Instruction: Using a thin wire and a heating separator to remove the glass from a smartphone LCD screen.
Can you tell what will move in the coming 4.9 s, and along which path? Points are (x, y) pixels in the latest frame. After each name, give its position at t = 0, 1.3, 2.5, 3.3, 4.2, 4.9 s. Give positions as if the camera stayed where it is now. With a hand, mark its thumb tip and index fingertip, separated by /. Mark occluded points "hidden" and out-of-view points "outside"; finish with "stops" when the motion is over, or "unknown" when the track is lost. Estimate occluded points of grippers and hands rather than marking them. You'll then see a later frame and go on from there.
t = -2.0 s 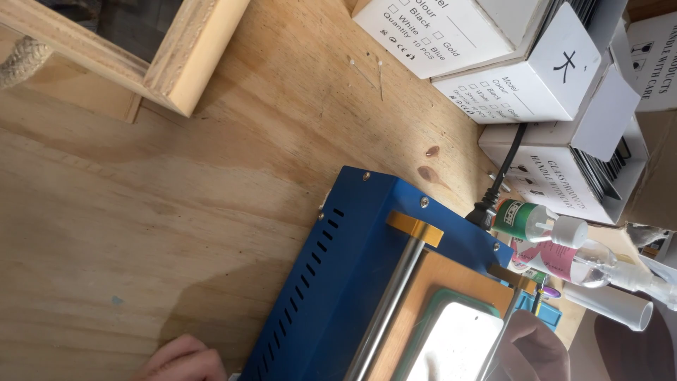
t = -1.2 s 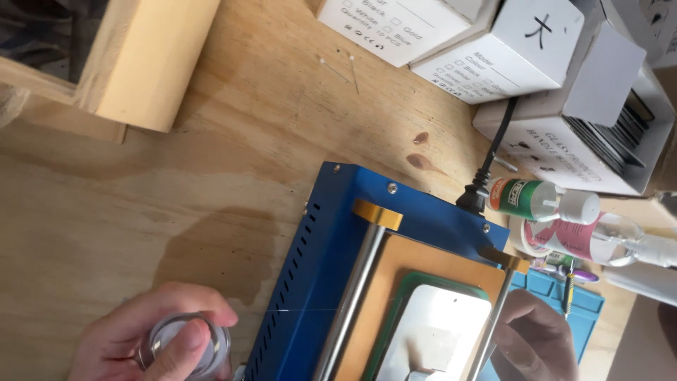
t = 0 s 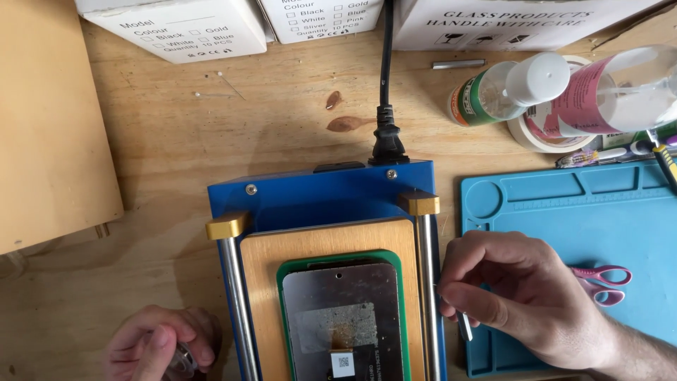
clear plastic wire spool: (178, 362) (178, 367) (186, 369) (181, 371) (183, 365) outside
small metal rod wire handle: (464, 324) (496, 329) (496, 334) (482, 341) (513, 337) (504, 324)
thin cutting wire: hidden (448, 285) hidden (444, 297) hidden (273, 323)
left hand: (166, 331)/(191, 336) (176, 332)/(202, 348) (188, 333)/(213, 351) (175, 334)/(205, 352) (199, 325)/(227, 346) (181, 350)/(207, 373)
right hand: (452, 293)/(453, 301) (481, 288)/(481, 302) (479, 295)/(478, 309) (467, 306)/(465, 318) (505, 307)/(502, 316) (494, 284)/(496, 294)

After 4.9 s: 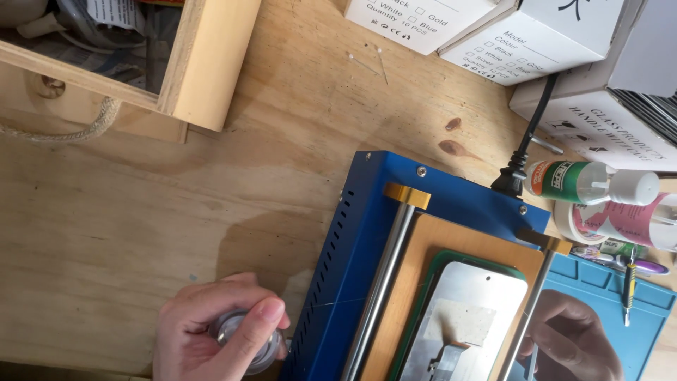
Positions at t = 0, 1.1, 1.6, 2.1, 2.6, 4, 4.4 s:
clear plastic wire spool: (248, 340) (278, 323) (258, 325) (258, 328) (258, 331) (246, 351) (260, 344)
small metal rod wire handle: (532, 363) (535, 380) (547, 374) (555, 373) outside (534, 380) outside
thin cutting wire: (333, 303) (526, 333) (526, 328) (516, 333) (507, 338) hidden (519, 340)
left hand: (282, 300)/(283, 334) (302, 281)/(299, 312) (276, 283)/(278, 316) (173, 302)/(189, 330) (254, 283)/(260, 314) (253, 306)/(263, 338) (268, 300)/(274, 338)
right hand: (531, 328)/(529, 337) (536, 352)/(522, 356) (542, 341)/(529, 346) (542, 341)/(528, 347) (533, 351)/(519, 362) (527, 345)/(513, 351) (526, 351)/(509, 353)

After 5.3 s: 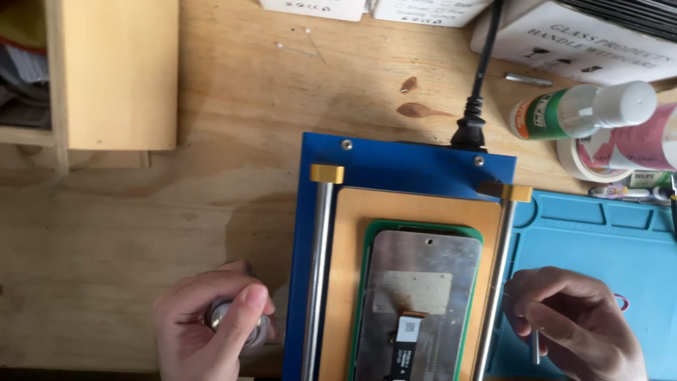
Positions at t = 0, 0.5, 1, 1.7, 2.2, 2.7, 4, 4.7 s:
clear plastic wire spool: (237, 322) (205, 344) (221, 328) (231, 325) (202, 341) (227, 318) (211, 333) (250, 320)
small metal rod wire handle: (535, 345) (529, 334) (523, 345) (530, 346) (522, 335) (521, 345) (519, 340) (522, 365)
thin cutting wire: hidden hidden hidden (499, 295) (494, 288) hidden (497, 294) (503, 316)
left hand: (262, 284)/(269, 313) (226, 305)/(242, 335) (241, 291)/(253, 316) (254, 287)/(264, 322) (221, 302)/(237, 334) (248, 279)/(259, 313) (230, 294)/(240, 324) (277, 281)/(278, 318)
right hand: (530, 305)/(520, 317) (524, 299)/(515, 302) (521, 313)/(506, 317) (528, 310)/(516, 318) (520, 300)/(511, 302) (520, 313)/(510, 316) (516, 306)/(506, 309) (522, 332)/(513, 343)

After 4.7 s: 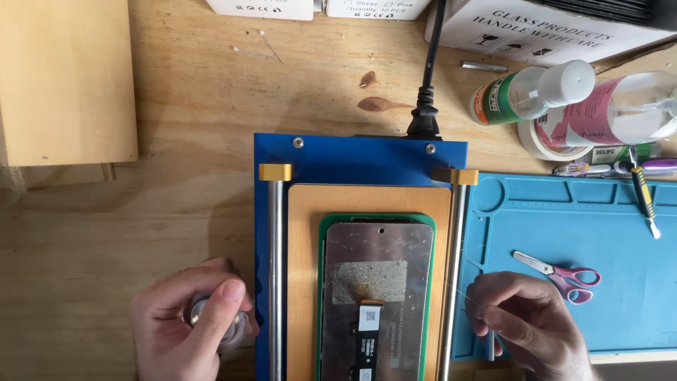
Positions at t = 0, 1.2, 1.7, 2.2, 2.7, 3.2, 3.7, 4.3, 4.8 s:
clear plastic wire spool: (216, 320) (189, 362) (198, 335) (212, 336) (191, 355) (177, 377) (186, 353) (218, 339) (190, 357)
small metal rod wire handle: (491, 343) (488, 314) (486, 335) (498, 338) (512, 319) (482, 314) (483, 334) (497, 343) (493, 326)
thin cutting wire: (465, 296) (452, 275) (388, 286) (335, 296) (291, 304) (285, 309) (360, 305) (468, 300) (461, 287)
left hand: (240, 280)/(247, 316) (209, 321)/(224, 348) (222, 297)/(237, 327) (237, 294)/(254, 322) (215, 316)/(232, 345) (201, 334)/(217, 358) (211, 313)/(228, 339) (245, 296)/(256, 323) (211, 319)/(226, 347)
right hand: (490, 311)/(483, 322) (487, 281)/(476, 280) (486, 304)/(479, 309) (499, 306)/(497, 315) (511, 281)/(509, 289) (483, 281)/(475, 282) (484, 302)/(480, 307) (501, 314)/(495, 322) (491, 295)/(484, 298)

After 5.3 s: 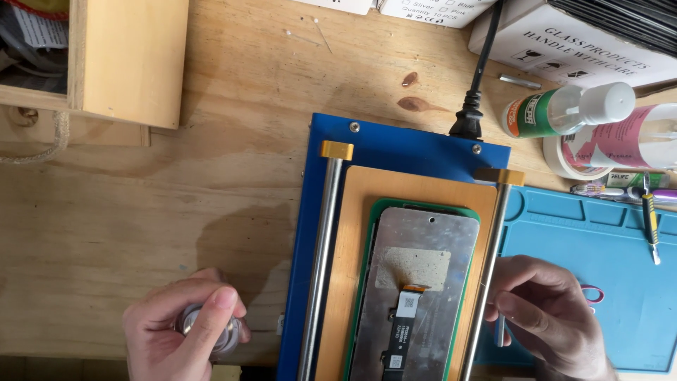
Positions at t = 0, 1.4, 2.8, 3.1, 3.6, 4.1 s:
clear plastic wire spool: (209, 329) (224, 326) (240, 326) (215, 341) (221, 324) (244, 322)
small metal rod wire handle: (499, 329) (501, 323) (503, 333) (504, 325) (502, 335) (502, 348)
left hand: (233, 290)/(243, 322) (245, 289)/(251, 321) (264, 286)/(276, 317) (237, 302)/(250, 333) (245, 287)/(253, 320) (275, 286)/(288, 313)
right hand: (502, 299)/(494, 304) (504, 295)/(494, 296) (506, 302)/(499, 307) (506, 294)/(501, 298) (501, 305)/(496, 307) (502, 318)/(500, 325)

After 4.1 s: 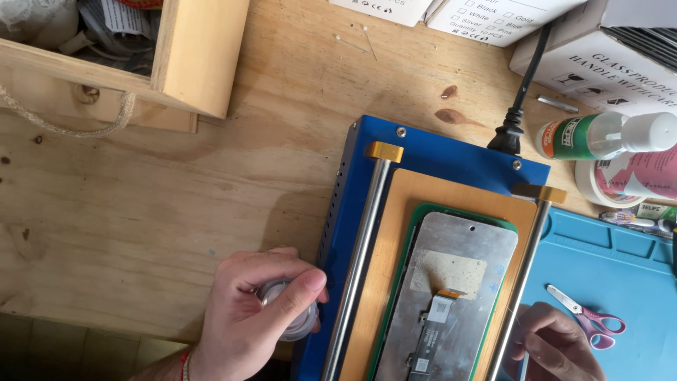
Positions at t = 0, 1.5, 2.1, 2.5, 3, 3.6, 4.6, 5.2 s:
clear plastic wire spool: (287, 309) (268, 303) (272, 316) (251, 329) (253, 321) (285, 310) (226, 324) (281, 318)
small metal rod wire handle: (524, 366) (519, 361) (526, 350) (528, 341) (525, 351) (519, 369) (531, 357) outside
thin cutting wire: hidden hidden (513, 308) (513, 312) (512, 317) (512, 324) hidden (508, 334)
left hand: (321, 277)/(326, 306) (293, 272)/(294, 304) (295, 285)/(297, 314) (269, 297)/(270, 328) (274, 290)/(277, 316) (314, 278)/(309, 308) (247, 293)/(252, 316) (311, 288)/(308, 313)
right hand: (526, 336)/(522, 343) (524, 331)/(516, 338) (526, 319)/(521, 328) (523, 308)/(519, 312) (525, 319)/(516, 324) (526, 337)/(515, 346) (524, 321)/(516, 325) (519, 347)/(514, 354)

